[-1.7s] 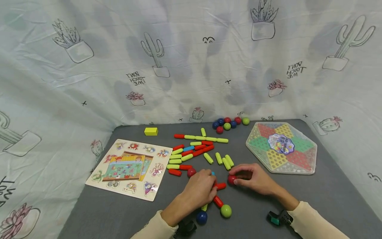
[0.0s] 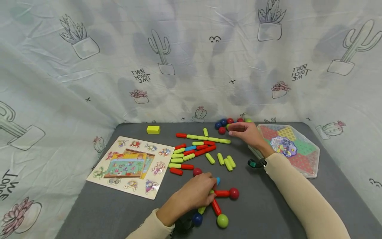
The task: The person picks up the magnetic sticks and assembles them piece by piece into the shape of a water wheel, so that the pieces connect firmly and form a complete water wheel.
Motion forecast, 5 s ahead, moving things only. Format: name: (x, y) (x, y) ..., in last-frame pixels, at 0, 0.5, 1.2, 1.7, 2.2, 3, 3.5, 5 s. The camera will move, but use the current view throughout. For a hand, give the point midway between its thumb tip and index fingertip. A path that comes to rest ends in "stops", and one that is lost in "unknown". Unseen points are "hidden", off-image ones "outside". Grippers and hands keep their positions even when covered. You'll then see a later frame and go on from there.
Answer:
magnetic stick-and-ball wheel assembly: (211, 193) (212, 193) (211, 196) (211, 195) (210, 194) (223, 191) stops
red magnetic ball: (234, 194) (234, 193) (234, 198) (234, 199) (233, 200) (249, 201) hidden hidden
red magnetic ball: (222, 131) (222, 130) (224, 139) (229, 173) (228, 180) (243, 179) hidden hidden
lime green magnetic stick: (210, 158) (210, 158) (210, 158) (210, 158) (210, 158) (210, 158) (210, 158) (202, 176)
left hand: (213, 196) (213, 196) (214, 192) (213, 190) (211, 193) (224, 187) (207, 154) (203, 177)
right hand: (228, 130) (220, 128) (223, 139) (228, 173) (226, 180) (241, 177) (231, 191) (217, 187)

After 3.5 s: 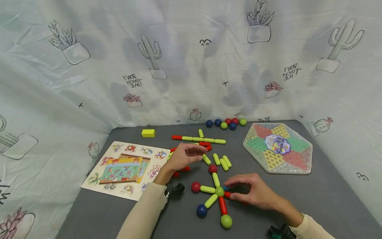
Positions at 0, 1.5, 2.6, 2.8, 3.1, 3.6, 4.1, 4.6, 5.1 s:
magnetic stick-and-ball wheel assembly: (220, 192) (218, 191) (224, 190) (228, 194) (229, 195) (223, 202) (214, 199) (205, 189) (203, 179)
red magnetic ball: hidden hidden (233, 170) (236, 172) (237, 173) (227, 178) (219, 176) (208, 167) (204, 159)
lime green magnetic stick: (207, 159) (199, 178) (204, 188) (208, 193) (209, 195) (201, 205) (194, 203) (187, 196) (186, 188)
red magnetic stick: (175, 175) (175, 175) (175, 175) (175, 175) (175, 174) (173, 173) (182, 173) (189, 174) (189, 169)
left hand: (202, 155) (199, 178) (204, 181) (202, 183) (180, 173) (171, 172) (183, 174) (189, 172) (189, 167)
right hand: (227, 192) (214, 188) (220, 193) (225, 197) (226, 199) (220, 206) (211, 203) (202, 193) (200, 180)

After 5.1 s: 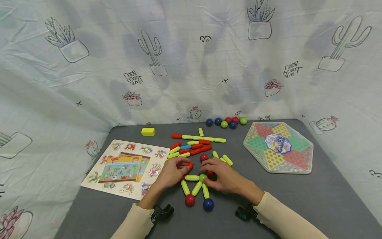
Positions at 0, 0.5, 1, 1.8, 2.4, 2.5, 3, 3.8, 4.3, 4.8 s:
magnetic stick-and-ball wheel assembly: (203, 178) (203, 178) (204, 179) (204, 183) (213, 192) (217, 194) (218, 196) (219, 191) (221, 182) (222, 182)
red magnetic ball: hidden (220, 165) hidden hidden (223, 171) (223, 172) (218, 172) (210, 168) (203, 166) (198, 185)
red magnetic ball: (204, 158) (204, 158) (203, 158) (192, 164) (196, 175) (197, 178) (195, 187) (196, 185) (199, 190) (213, 208)
lime green magnetic stick: (185, 187) (185, 188) (186, 189) (187, 194) (199, 209) (206, 214) (213, 219) (217, 215) (231, 203) hidden
red magnetic stick: (189, 168) (188, 168) (188, 169) (188, 173) (193, 187) (196, 191) (197, 200) (199, 197) (208, 199) (226, 206)
lime green magnetic stick: (215, 155) (215, 155) (215, 155) (215, 155) (215, 155) (215, 155) (208, 166) (203, 175) (201, 176) (205, 195)
lime green magnetic stick: (223, 161) (223, 161) (223, 161) (223, 161) (223, 161) (223, 161) (223, 161) (223, 161) (223, 161) (207, 163)
left hand: (188, 166) (188, 166) (188, 168) (187, 172) (191, 176) (193, 177) (209, 167) (202, 175) (202, 174) (203, 165)
right hand: (200, 179) (218, 158) (204, 158) (191, 168) (208, 196) (211, 198) (214, 200) (216, 195) (219, 185) (218, 187)

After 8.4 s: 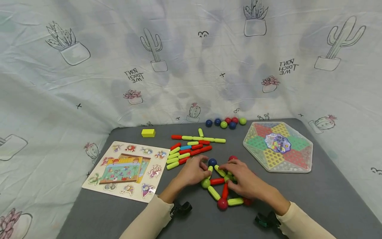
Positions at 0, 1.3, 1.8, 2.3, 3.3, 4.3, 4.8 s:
magnetic stick-and-ball wheel assembly: (228, 179) (226, 179) (226, 178) (223, 180) stops
red magnetic ball: (223, 204) (239, 204) (239, 204) (237, 206) (237, 206) (228, 207) (228, 207)
red magnetic ball: (248, 200) hidden hidden hidden hidden (245, 190) (245, 189)
lime green magnetic stick: (235, 201) (244, 196) (243, 196) (241, 198) (241, 198) (236, 197) (237, 197)
lime green magnetic stick: (214, 193) (226, 201) (226, 201) (223, 203) (224, 203) (215, 202) (215, 202)
lime green magnetic stick: (209, 172) (208, 186) (208, 186) (205, 188) (206, 189) (201, 185) (201, 184)
lime green magnetic stick: (173, 165) (173, 165) (179, 172) (196, 159) (207, 168) stops
left hand: (209, 166) (169, 168) (180, 173) (196, 162) (207, 170) (206, 167) (192, 158)
right hand: (222, 176) (224, 183) (224, 183) (221, 184) (220, 184) (216, 164) (227, 166)

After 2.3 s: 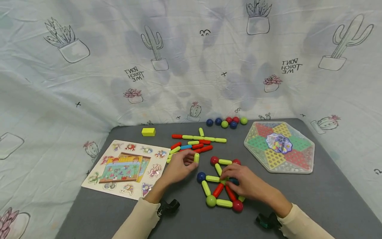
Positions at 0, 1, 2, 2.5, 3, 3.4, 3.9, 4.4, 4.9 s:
red magnetic ball: (238, 206) (238, 206) (228, 207) (228, 208) (229, 208) (229, 208) (229, 208) (228, 208) (223, 207)
lime green magnetic stick: (242, 199) (241, 199) (237, 198) (237, 198) (237, 198) (237, 198) (237, 197) (237, 198) (232, 197)
lime green magnetic stick: (224, 203) (225, 204) (216, 202) (216, 202) (215, 202) (215, 202) (215, 203) (215, 203) (211, 201)
lime green magnetic stick: (196, 159) (207, 168) (208, 165) (207, 166) (206, 166) (206, 166) (207, 165) (209, 164) (206, 163)
red magnetic stick: (187, 161) (184, 161) (184, 161) (186, 162) (188, 163) (189, 165) (211, 163) (222, 175) (218, 174)
left hand: (197, 162) (207, 170) (206, 167) (192, 158) (184, 162) (188, 166) (211, 168) (223, 180) (219, 180)
right hand: (222, 184) (221, 184) (217, 165) (227, 166) (226, 166) (226, 166) (226, 166) (228, 162) (247, 121)

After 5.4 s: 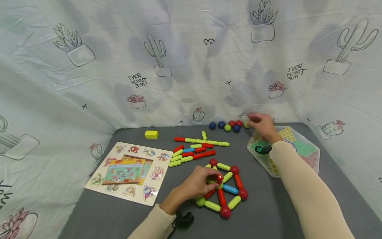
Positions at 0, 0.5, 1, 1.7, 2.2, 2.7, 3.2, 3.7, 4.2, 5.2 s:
lime green magnetic ball: (247, 125) (241, 127) (222, 170) (220, 174) stops
lime green magnetic stick: (175, 163) (175, 163) (175, 163) (175, 164) (176, 164) (181, 159) (197, 170) stops
dark blue magnetic ball: (236, 128) (236, 128) (236, 128) (236, 128) (236, 128) (236, 128) (236, 128) (236, 128) (236, 129) (216, 148)
left hand: (220, 185) (219, 186) (219, 185) (195, 168) (176, 166) (181, 162) (197, 174) stops
right hand: (246, 120) (241, 126) (223, 169) (237, 165) (238, 165) (238, 165) (238, 164) (242, 132) (236, 126) (216, 147)

